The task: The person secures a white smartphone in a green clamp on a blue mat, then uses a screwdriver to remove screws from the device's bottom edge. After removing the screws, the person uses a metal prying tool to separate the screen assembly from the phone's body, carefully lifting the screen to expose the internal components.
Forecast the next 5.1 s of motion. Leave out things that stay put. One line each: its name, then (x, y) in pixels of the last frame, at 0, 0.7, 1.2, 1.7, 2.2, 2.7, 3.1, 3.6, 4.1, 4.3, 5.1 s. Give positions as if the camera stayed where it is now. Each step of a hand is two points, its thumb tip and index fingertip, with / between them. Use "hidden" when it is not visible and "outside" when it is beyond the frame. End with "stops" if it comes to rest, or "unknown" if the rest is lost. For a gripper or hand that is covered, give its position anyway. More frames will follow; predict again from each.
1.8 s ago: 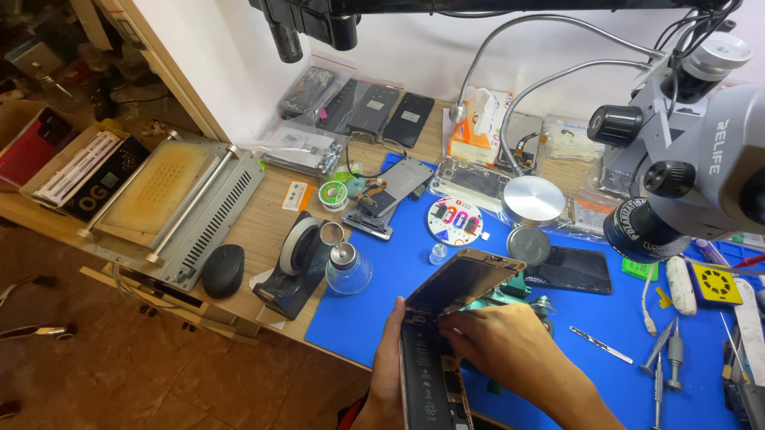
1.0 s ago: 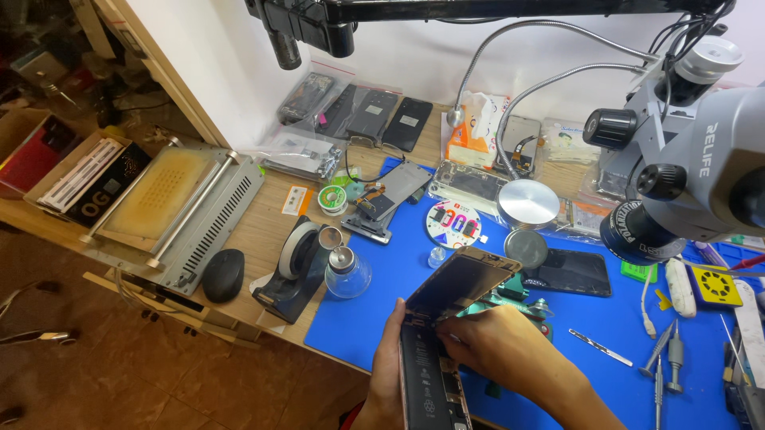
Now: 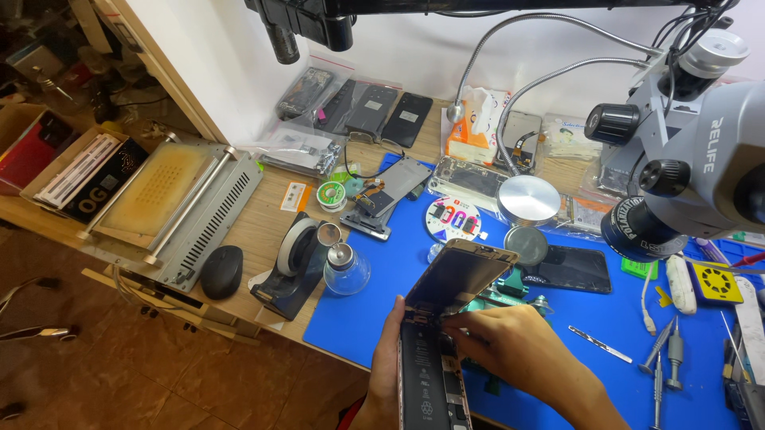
white smartphone: (435, 337) (437, 342) (438, 346) (432, 339) (431, 341) (427, 343) (425, 338) (424, 339) (413, 324) (417, 321) (432, 333)
left hand: (402, 302)/(454, 294) (402, 304)/(456, 301) (404, 305)/(457, 298) (402, 299)/(455, 307) (398, 308)/(455, 294) (388, 307)/(454, 302) (390, 304)/(472, 315) (391, 307)/(455, 299) (377, 296)/(434, 294) (376, 292)/(434, 292) (397, 305)/(464, 300)
right hand: (454, 342)/(447, 333) (449, 338)/(447, 336) (448, 342)/(454, 345) (461, 333)/(460, 329) (482, 322)/(488, 319) (467, 350)/(464, 335) (448, 349)/(449, 347) (475, 349)/(477, 354) (568, 349)/(566, 342) (582, 349)/(588, 362) (466, 342)/(455, 326)

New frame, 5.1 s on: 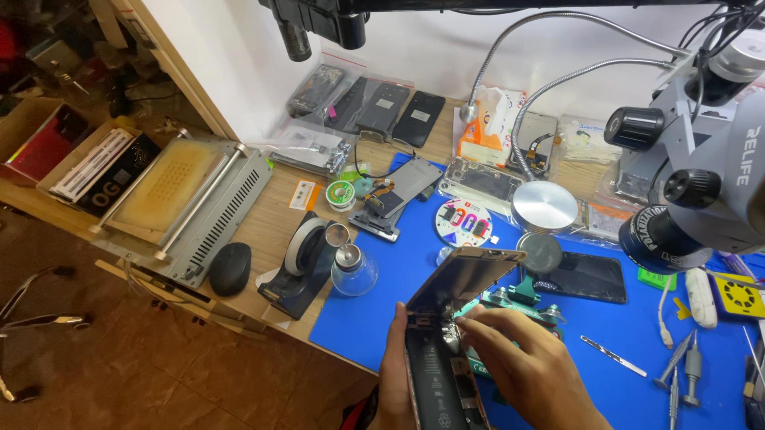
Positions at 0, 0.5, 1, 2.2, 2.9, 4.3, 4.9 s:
white smartphone: (440, 339) (429, 328) (433, 338) (436, 339) (442, 351) (445, 345) (434, 341)
left hand: (404, 309)/(473, 306) (393, 304)/(465, 307) (407, 351)/(407, 296) (396, 308)/(481, 309) (398, 315)/(484, 317) (407, 312)/(488, 318) (398, 304)/(459, 318)
right hand: (474, 351)/(463, 333) (474, 350)/(457, 328) (477, 351)/(450, 313) (467, 356)/(450, 342) (470, 357)/(463, 340) (476, 360)/(456, 340) (467, 354)/(450, 344)

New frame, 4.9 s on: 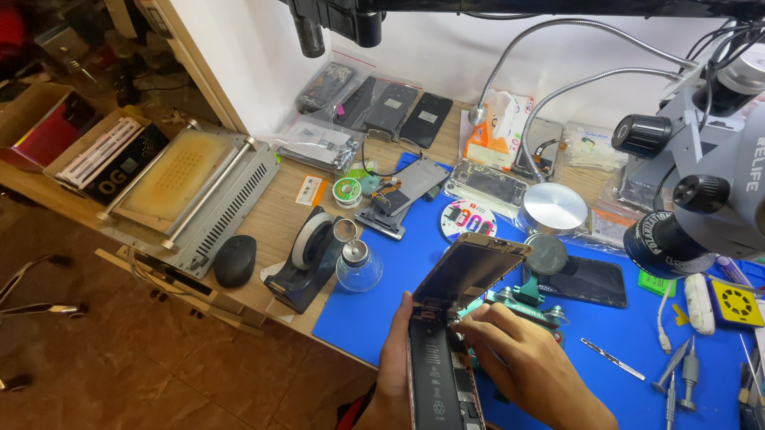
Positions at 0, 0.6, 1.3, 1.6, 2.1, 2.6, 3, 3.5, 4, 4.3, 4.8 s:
white smartphone: (441, 334) (443, 335) (447, 340) (438, 347) (473, 336) (515, 319) (512, 319) (476, 325) (457, 325) (447, 351) (528, 383)
left hand: (406, 297)/(466, 312) (410, 298)/(474, 308) (413, 306)/(476, 309) (398, 302)/(479, 317) (401, 303)/(446, 285) (494, 348)/(464, 291) (483, 353)/(464, 290) (401, 305)/(436, 285) (384, 301)/(408, 287) (374, 313)/(406, 299) (504, 362)/(513, 299)
right hand: (474, 347)/(457, 337) (476, 349)/(456, 340) (515, 327)/(534, 280) (508, 298)/(505, 298) (535, 300)/(528, 285) (550, 321)/(553, 280) (522, 348)/(549, 270) (475, 332)/(521, 264) (458, 360)/(492, 298) (447, 400)/(477, 345) outside/(532, 377)

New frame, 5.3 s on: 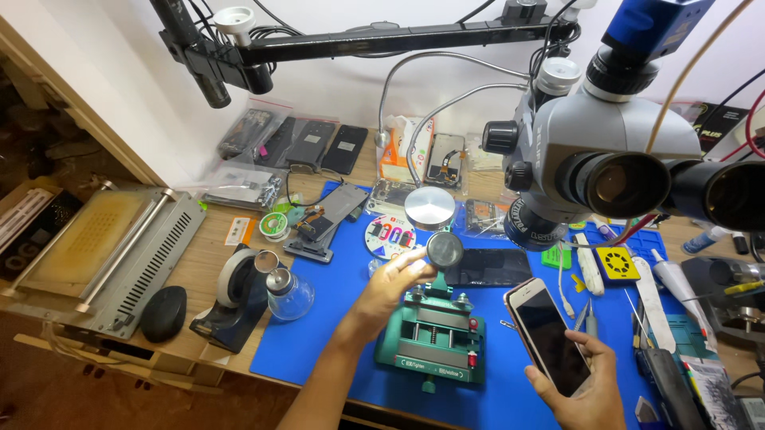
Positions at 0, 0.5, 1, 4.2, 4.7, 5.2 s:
white smartphone: (549, 337) (530, 328) (521, 323) hidden (365, 323) (365, 323)
green phone clamp: (433, 331) (436, 337) (438, 337) (166, 236) stops
left hand: (424, 272)/(431, 255) (435, 306)/(440, 288) (414, 340)/(434, 323) (122, 257)/(165, 227) (122, 261)/(157, 232) (119, 266)/(155, 237)
right hand: (533, 377)/(571, 339) (514, 366)/(558, 321) (508, 361)/(551, 316) unknown

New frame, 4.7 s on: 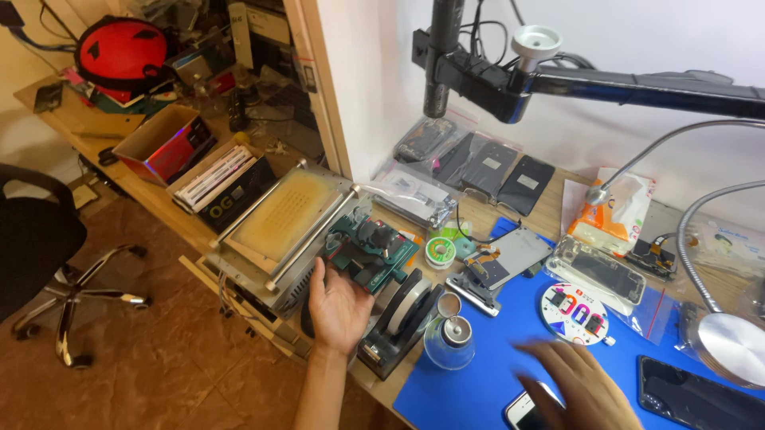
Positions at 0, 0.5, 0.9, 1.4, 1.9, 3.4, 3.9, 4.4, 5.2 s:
white smartphone: (528, 410) (528, 410) (528, 410) (528, 410) (528, 410) outside outside outside outside
green phone clamp: (368, 252) (366, 251) (373, 247) (380, 239) (375, 249) (389, 258) stops
small orange and white packet: (412, 242) (438, 252) (462, 261) (497, 274) (535, 339) (749, 344) stops
left hand: (321, 262)/(352, 239) (316, 266)/(346, 242) (325, 259)/(360, 236) (334, 249)/(367, 227) (347, 256)/(374, 239) (552, 429)/(539, 393) outside outside outside
right hand: (517, 380)/(515, 349) (408, 256)/(416, 239) (438, 225)/(444, 224) (503, 279)/(493, 268) (550, 319)/(525, 302) outside outside outside outside

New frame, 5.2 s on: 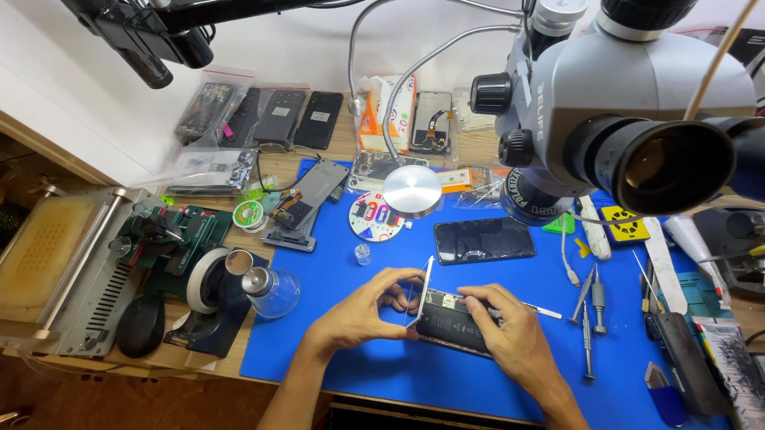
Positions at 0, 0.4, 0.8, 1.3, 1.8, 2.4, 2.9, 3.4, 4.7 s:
white smartphone: (452, 318) (445, 318) (443, 317) (433, 319) (431, 319) (450, 322) (449, 322) (454, 321) (436, 321)
right hand: (471, 308)/(458, 300) (458, 291)/(443, 289) (459, 283)/(444, 287) (438, 315)/(420, 294) (441, 318)/(424, 297) (522, 314)/(520, 313) (480, 343)/(477, 327) (484, 359)/(497, 320) (447, 317)/(428, 299)

